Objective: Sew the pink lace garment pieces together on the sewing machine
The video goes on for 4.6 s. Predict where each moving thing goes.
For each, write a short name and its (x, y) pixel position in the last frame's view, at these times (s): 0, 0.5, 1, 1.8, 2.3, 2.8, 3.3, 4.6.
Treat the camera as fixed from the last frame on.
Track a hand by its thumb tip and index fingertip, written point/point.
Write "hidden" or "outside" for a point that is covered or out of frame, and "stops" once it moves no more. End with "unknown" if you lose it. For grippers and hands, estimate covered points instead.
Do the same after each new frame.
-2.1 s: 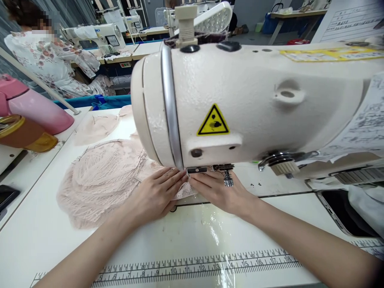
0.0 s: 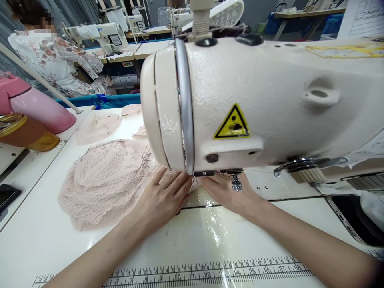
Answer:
pink lace garment piece: (188, 182) (188, 181) (182, 184) (184, 195) (183, 196) (183, 197) (183, 195) (187, 187)
left hand: (187, 191)/(193, 180) (181, 189)/(188, 183) (175, 195)/(180, 197) (187, 210)/(194, 178) (188, 212)/(194, 179) (185, 209)/(195, 181) (187, 207)/(195, 179) (186, 198)/(197, 178)
right hand: (215, 180)/(198, 178) (216, 183)/(198, 181) (202, 192)/(197, 196) (199, 205)/(193, 211) (196, 207)/(194, 210) (193, 209)/(193, 211) (197, 204)/(194, 207) (214, 183)/(203, 186)

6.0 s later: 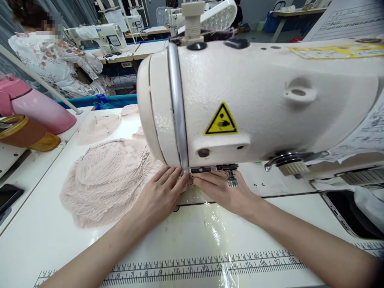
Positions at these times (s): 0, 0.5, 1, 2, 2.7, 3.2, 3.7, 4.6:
pink lace garment piece: (185, 179) (182, 175) (168, 167) (158, 166) (156, 165) (155, 158) (158, 162) (158, 162)
pink lace garment piece: (107, 177) (107, 177) (107, 177) (107, 177) (107, 177) (107, 177) (93, 178) (95, 246)
left hand: (182, 188)/(189, 175) (183, 190)/(192, 175) (184, 189)/(192, 176) (182, 188)/(188, 173) (182, 188)/(187, 173) (183, 189)/(187, 169) (145, 167)/(144, 164) (85, 195)/(86, 205)
right hand: (216, 181)/(196, 180) (205, 182)/(194, 168) (204, 178)/(192, 171) (201, 187)/(191, 174) (197, 186)/(191, 170) (204, 178)/(201, 171) (204, 174)/(205, 173) (205, 171)/(209, 178)

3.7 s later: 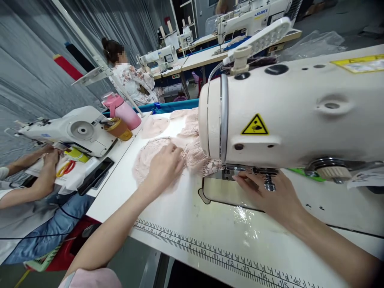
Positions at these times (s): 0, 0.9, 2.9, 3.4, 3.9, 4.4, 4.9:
pink lace garment piece: (155, 160) (161, 196) (214, 205) (213, 201) (210, 194) (213, 184) (211, 186)
left hand: (187, 160)/(186, 157) (163, 163)/(159, 171) (217, 198)/(229, 177) (220, 213)/(228, 202) (197, 226)/(208, 222) (211, 200)/(223, 203) (223, 209)/(220, 206)

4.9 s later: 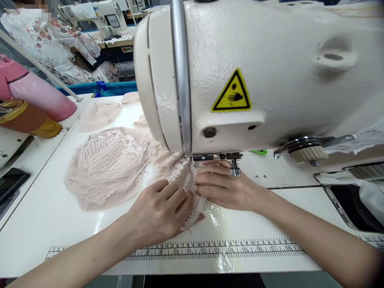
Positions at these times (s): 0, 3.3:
left hand: (192, 203)/(188, 201) (177, 185)/(191, 168)
right hand: (204, 187)/(201, 192) (201, 180)/(193, 182)

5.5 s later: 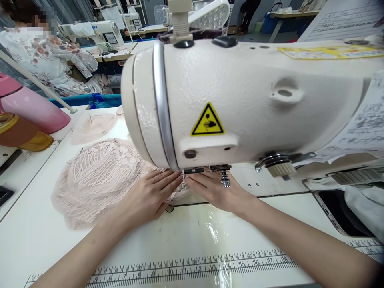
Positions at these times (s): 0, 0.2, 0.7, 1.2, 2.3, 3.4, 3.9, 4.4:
pink lace garment piece: (178, 183) (176, 184) (173, 182) (169, 175) (175, 180) (179, 187) stops
left hand: (169, 193)/(184, 179) (167, 192)/(182, 178) (169, 195)/(183, 174) (171, 196)/(187, 176) (166, 196)/(187, 179) (178, 196)/(189, 177) (179, 194)/(189, 175) (175, 195)/(189, 180)
right hand: (207, 181)/(187, 181) (196, 183)/(183, 183) (188, 189)/(184, 185) (189, 187)/(183, 187) (192, 188)/(182, 193) (201, 185)/(188, 184) (208, 181)/(189, 179) unknown

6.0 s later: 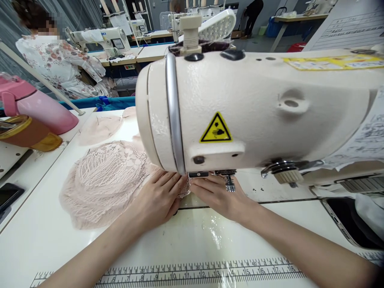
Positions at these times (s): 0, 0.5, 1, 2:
pink lace garment piece: (184, 183) (186, 182) (185, 179) (170, 172)

